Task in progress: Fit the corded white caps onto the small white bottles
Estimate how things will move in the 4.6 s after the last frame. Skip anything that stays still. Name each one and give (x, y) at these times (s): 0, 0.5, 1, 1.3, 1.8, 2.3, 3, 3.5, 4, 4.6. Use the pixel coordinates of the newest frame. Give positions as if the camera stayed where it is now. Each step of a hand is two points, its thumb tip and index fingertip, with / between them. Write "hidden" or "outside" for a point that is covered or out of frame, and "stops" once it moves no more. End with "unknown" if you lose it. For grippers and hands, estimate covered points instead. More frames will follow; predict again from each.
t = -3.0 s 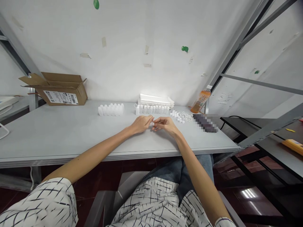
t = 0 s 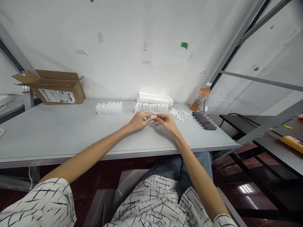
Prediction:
small white bottle: (151, 117) (152, 118) (152, 118) (152, 118) (151, 118) (153, 119) (152, 119) (148, 114) stops
left hand: (153, 118)/(156, 115) (152, 118)/(155, 119) (149, 118)/(156, 118) (153, 119)/(157, 115) (153, 118)/(155, 117) (151, 118)/(155, 118) (151, 120)/(153, 118) (152, 116)/(152, 114) (150, 110)/(148, 115) (152, 115)/(148, 116)
right hand: (155, 118)/(153, 117) (155, 119)/(153, 118) (156, 119)/(156, 118) (156, 117)/(156, 117) (155, 118)/(152, 118) (155, 118)/(154, 118) (156, 117)/(155, 119) (166, 117)/(163, 117) (185, 118)/(184, 116) (183, 121)/(183, 120)

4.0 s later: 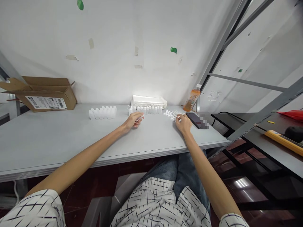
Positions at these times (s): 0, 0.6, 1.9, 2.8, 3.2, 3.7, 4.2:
small white cap: hidden (178, 120) (147, 118) (143, 120) stops
left hand: (144, 113)/(143, 118) (146, 118)/(142, 119) (144, 123)/(139, 125) (139, 122)/(139, 124) (140, 123)/(140, 124) stops
right hand: (178, 118)/(177, 116) (177, 122)/(177, 121) (147, 116)/(146, 116) (142, 117)/(144, 122) (144, 115)/(146, 122) stops

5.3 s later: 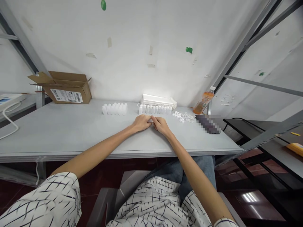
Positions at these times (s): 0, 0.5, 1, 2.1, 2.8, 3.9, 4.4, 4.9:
small white bottle: (150, 121) (150, 121) (150, 121) (151, 121) (152, 120) (152, 121) (149, 115) (147, 113)
small white cap: hidden hidden hidden hidden (154, 119) hidden (151, 112) (148, 109)
left hand: (149, 122)/(149, 122) (148, 122)/(149, 122) (148, 121)/(150, 122) (151, 122)/(150, 122) (153, 122)/(149, 122) (152, 123)/(151, 122) (157, 117)/(150, 120) (155, 114)/(149, 119)
right hand: (152, 116)/(155, 125) (151, 118)/(154, 123) (151, 117)/(153, 121) (151, 117)/(154, 124) (155, 117)/(158, 123) (155, 117)/(160, 124) (159, 115)/(156, 119) (153, 119)/(152, 120)

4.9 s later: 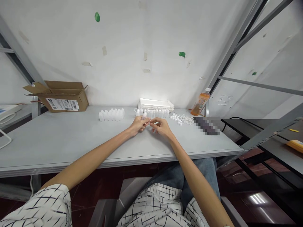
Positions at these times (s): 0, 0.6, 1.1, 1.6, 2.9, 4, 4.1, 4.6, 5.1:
small white bottle: (144, 117) (147, 118) (149, 120) (148, 120) (148, 121) (149, 122) stops
small white cap: (145, 113) (150, 116) (153, 118) (153, 119) (154, 120) (152, 122) stops
left hand: (153, 118)/(146, 123) (153, 117)/(149, 118) (153, 119)/(153, 121) (152, 119)/(153, 120) (153, 120)/(153, 121) (152, 122)/(152, 122) stops
right hand: (150, 124)/(150, 124) (155, 120)/(156, 120) (155, 117)/(156, 119) (155, 118)/(155, 119) (155, 119)/(155, 120) (154, 121)/(153, 124) (154, 122)/(153, 125) stops

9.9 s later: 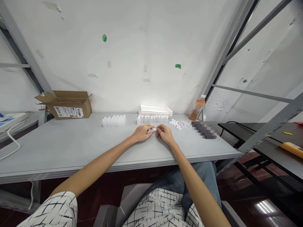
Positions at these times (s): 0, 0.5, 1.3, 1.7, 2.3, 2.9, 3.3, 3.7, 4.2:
small white bottle: (152, 130) (152, 130) (147, 126) (143, 124) (141, 123) (141, 121) (138, 121) stops
small white cap: (155, 129) (155, 129) (149, 124) (144, 121) (142, 120) (141, 118) (138, 117) stops
left hand: (154, 131)/(155, 128) (153, 131)/(154, 129) (148, 127)/(148, 125) (145, 125)/(142, 126) (142, 125)/(139, 127) (141, 125)/(140, 126) (137, 114)/(136, 117) (125, 117)/(122, 117) (125, 122)/(125, 121)

